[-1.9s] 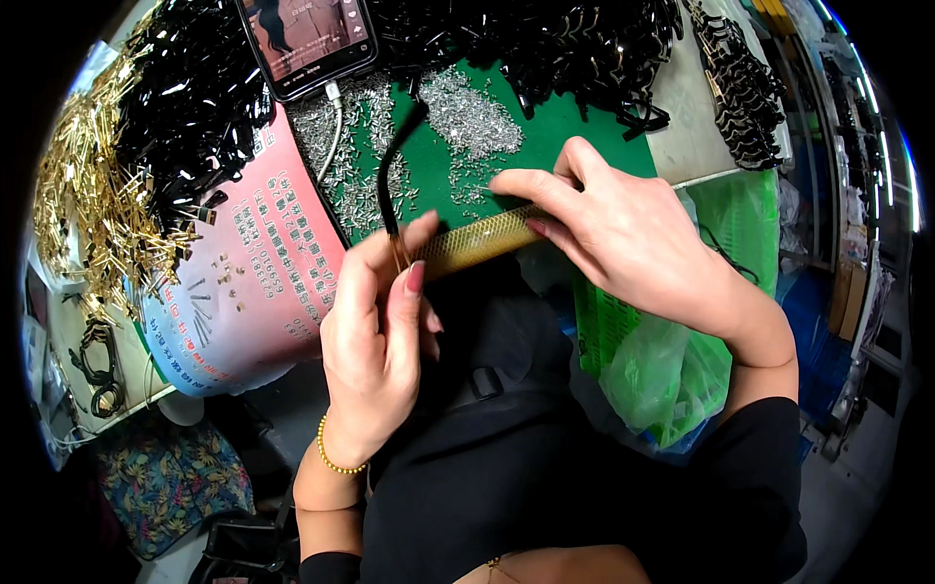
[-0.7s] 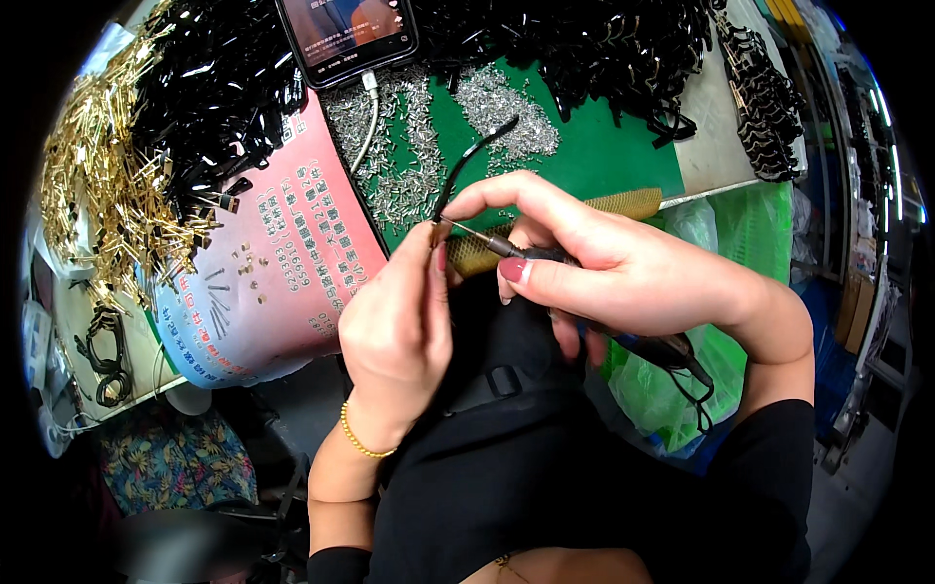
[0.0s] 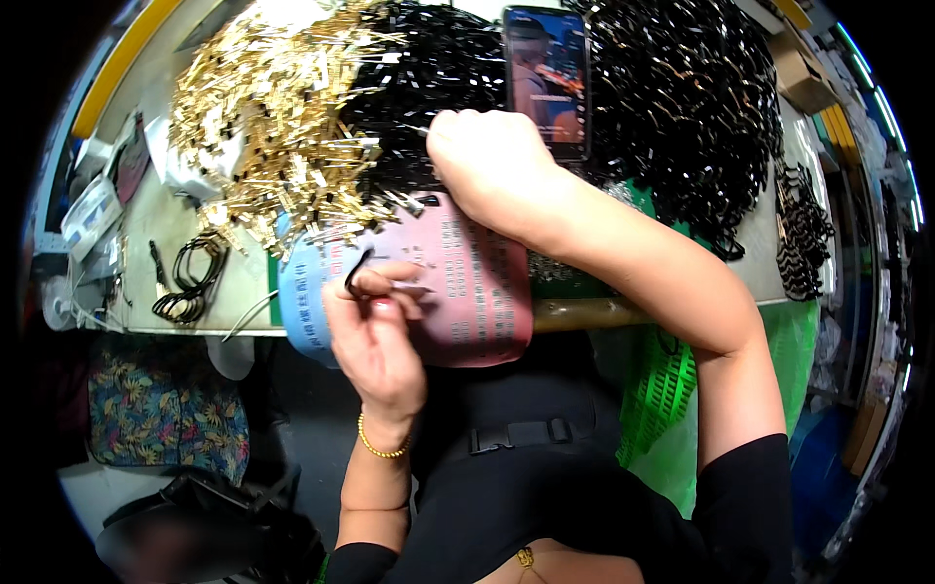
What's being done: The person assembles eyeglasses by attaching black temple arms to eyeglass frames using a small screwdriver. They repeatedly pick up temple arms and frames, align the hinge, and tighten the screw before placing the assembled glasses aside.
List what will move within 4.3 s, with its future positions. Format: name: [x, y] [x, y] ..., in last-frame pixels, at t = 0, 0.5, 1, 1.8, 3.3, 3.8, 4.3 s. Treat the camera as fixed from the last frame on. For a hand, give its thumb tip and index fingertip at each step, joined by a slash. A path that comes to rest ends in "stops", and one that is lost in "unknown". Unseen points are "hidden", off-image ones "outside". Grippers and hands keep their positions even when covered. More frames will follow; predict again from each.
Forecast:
corded electric screwdriver: [623, 302] [569, 232] [673, 320] [651, 308] [660, 341] hidden hidden
black and gold temple arm: [355, 272] [346, 184] [398, 307] [520, 351] [519, 370] [538, 289] [524, 295]
black temple arm: hidden [486, 230] [603, 297] [638, 256] [661, 318] [551, 219] [532, 223]
gold metal temple piece: hidden hidden hidden [559, 315] [581, 343] hidden hidden
left hand: [379, 289]/[375, 275] [359, 202]/[330, 212] [438, 258]/[443, 229] [539, 341]/[552, 314] [579, 339]/[575, 305] [559, 297]/[566, 270] [544, 301]/[549, 281]
right hand: [451, 164]/[460, 157] [538, 253]/[536, 245] [629, 320]/[620, 318] [607, 289]/[603, 273] [618, 330]/[618, 318] [660, 311]/[640, 278] [657, 311]/[633, 277]

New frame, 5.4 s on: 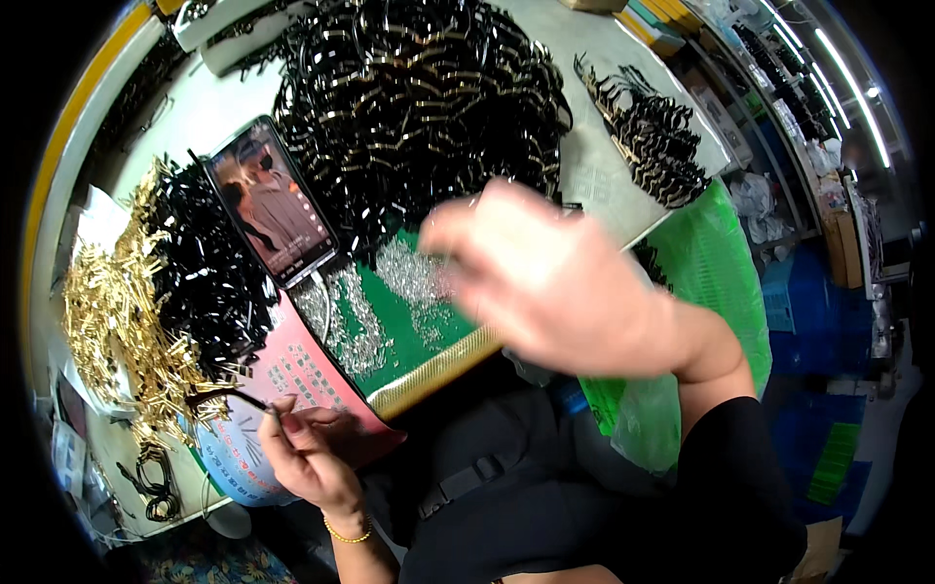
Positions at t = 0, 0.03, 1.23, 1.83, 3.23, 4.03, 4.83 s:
corded electric screwdriver: [558, 225] [564, 210] hidden [455, 332] [417, 374] [418, 374] hidden
black and gold temple arm: hidden hidden hidden [231, 370] [341, 370] [325, 341] [325, 357]
black temple arm: [234, 394] [231, 389] [257, 352] [175, 359] [297, 411] [291, 366] [284, 352]
black eyeglass frame: hidden hidden [332, 412] [337, 410] [365, 460] stops
left hand: [298, 415]/[294, 388] [279, 415]/[279, 390] [299, 399]/[289, 365] [253, 359]/[246, 334] [319, 391]/[326, 381] [314, 386]/[320, 375] [329, 386]/[322, 385]
right hand: [453, 279]/[458, 233] [458, 219]/[475, 177] [462, 358]/[420, 343] [462, 350]/[393, 341] [431, 393]/[364, 397] [427, 393]/[365, 394] [423, 385]/[355, 388]

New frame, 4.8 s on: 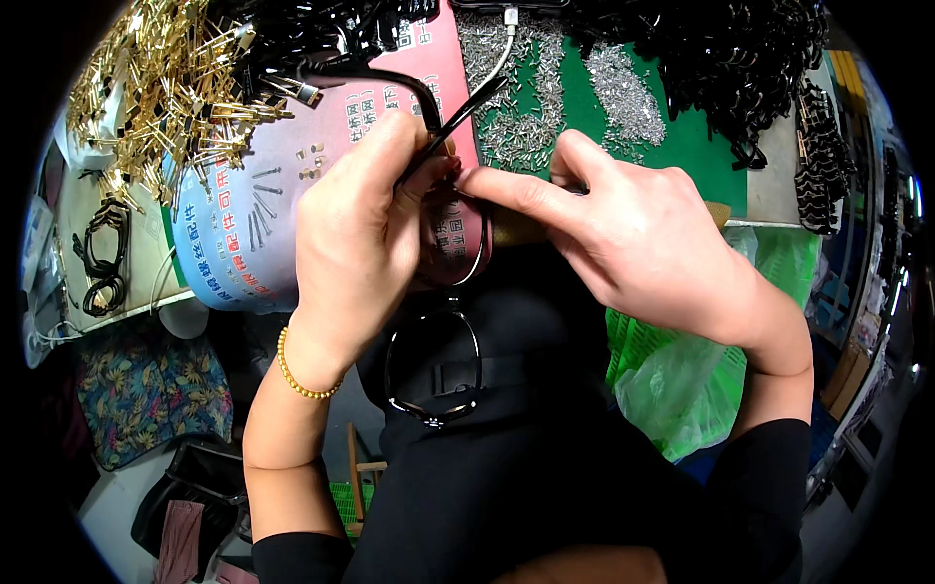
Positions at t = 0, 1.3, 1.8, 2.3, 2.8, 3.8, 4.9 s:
corded electric screwdriver: hidden [602, 198] hidden hidden hidden hidden [699, 199]
black and gold temple arm: [456, 120] [447, 117] [313, 175] [209, 245] [356, 404] [334, 292] [335, 335]
black temple arm: [402, 82] [411, 50] outside outside outside outside outside
gold metal temple piece: hidden [443, 135] [364, 23] [364, 23] outside outside outside
black eyeglass frame: [446, 296] [444, 296] [415, 168] [415, 168] [411, 121] [408, 101] [413, 95]
left hand: [433, 164]/[429, 156] [430, 169]/[435, 147] [257, 77]/[255, 27] [278, 226]/[272, 200] [428, 274]/[413, 279] [397, 245]/[406, 230] [401, 236]/[408, 224]
right hand: [565, 223]/[480, 182] [508, 211]/[498, 147] [611, 225]/[561, 176] [611, 225]/[549, 162] [545, 261]/[469, 203] [549, 247]/[473, 213] [537, 240]/[462, 206]

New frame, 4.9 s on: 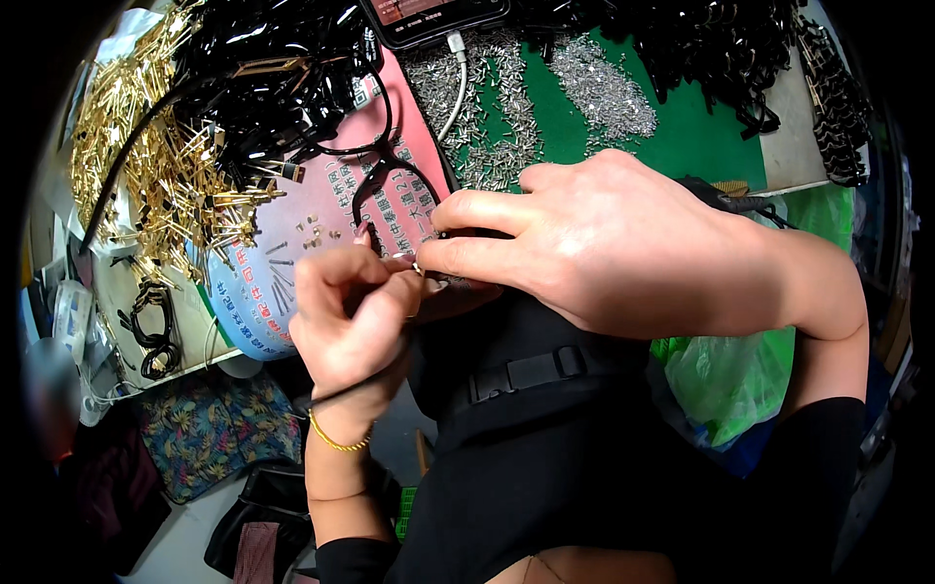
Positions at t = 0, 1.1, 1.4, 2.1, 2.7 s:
corded electric screwdriver: [701, 194] [748, 213] [765, 198] [788, 176] [731, 199]
black and gold temple arm: [365, 380] [359, 329] [254, 327] hidden hidden
black temple arm: [168, 102] [203, 108] [118, 161] hidden hidden
gold metal temple piece: [270, 67] [287, 76] [197, 164] hidden hidden
black eyeglass frame: [383, 155] [382, 162] [332, 252] hidden hidden
left hand: [413, 278]/[412, 273] [417, 283]/[382, 252] [403, 340]/[382, 329] [175, 328]/[145, 340] unknown
right hand: [537, 266]/[457, 248] [591, 183]/[577, 156] [647, 19]/outside [786, 105]/[766, 66] [701, 161]/[673, 128]

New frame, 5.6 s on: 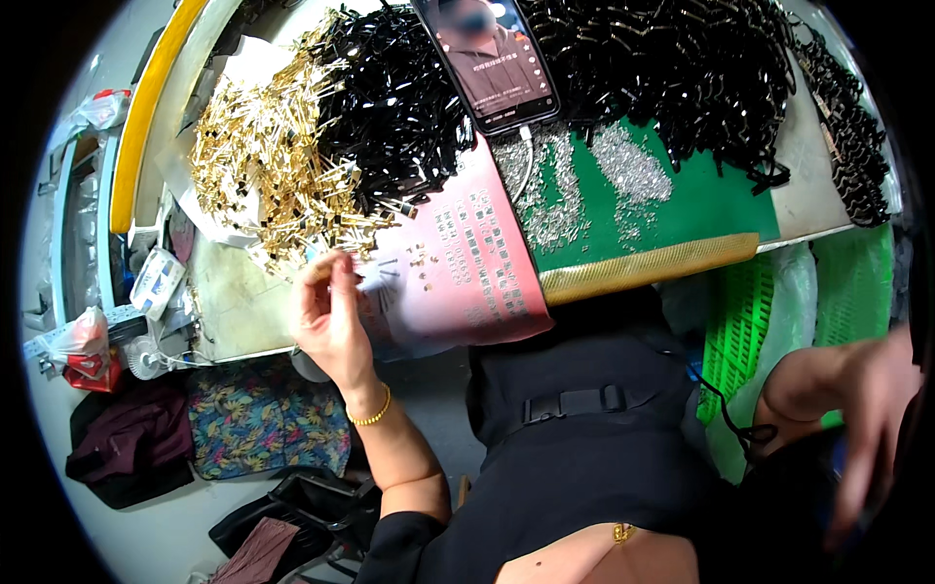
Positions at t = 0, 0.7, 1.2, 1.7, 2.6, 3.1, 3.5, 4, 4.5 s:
corded electric screwdriver: hidden [662, 275] [669, 284] hidden hidden [674, 317] [639, 294] [441, 153] [652, 259]
black temple arm: hidden [655, 223] [666, 253] [574, 214] [570, 191] [582, 194] [610, 222] [488, 221] [394, 225]
gold metal temple piece: hidden [581, 297] [596, 303] [554, 282] [568, 260] [565, 259] [575, 268] [453, 248] [360, 237]
left hand: [338, 262]/[338, 254] [564, 322]/[578, 297] [584, 321]/[588, 301] [554, 296]/[558, 276] [576, 275]/[572, 253] [573, 276]/[577, 255] [561, 281]/[565, 255] [319, 292]/[315, 277] [345, 219]/[348, 215]

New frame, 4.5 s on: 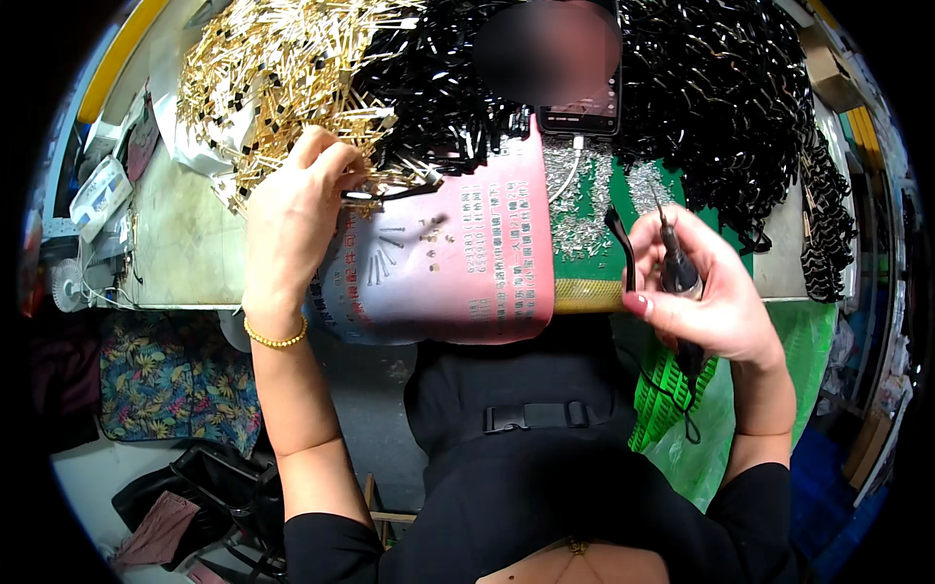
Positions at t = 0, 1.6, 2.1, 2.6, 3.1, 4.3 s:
corded electric screwdriver: [679, 285] [667, 283] [668, 299] [669, 319] [670, 341] hidden
black temple arm: [397, 193] [504, 334] [586, 306] [522, 332] [590, 341] [419, 288]
gold metal temple piece: [355, 196] hidden hidden hidden [543, 331] hidden
black temple arm: [624, 248] [555, 211] [600, 195] [541, 219] [591, 217] [364, 178]
gold metal temple piece: hidden [548, 272] [597, 261] [550, 278] [569, 271] [408, 222]
left hand: [345, 171]/[350, 167] [548, 283]/[560, 280] [599, 273]/[605, 270] [556, 286]/[566, 282] [570, 288]/[575, 262] [424, 232]/[436, 212]
right hand: [628, 300]/[624, 249] [676, 296]/[662, 262] [676, 298]/[651, 262] [672, 295]/[647, 259] [646, 317]/[606, 269] [776, 22]/[802, 39]

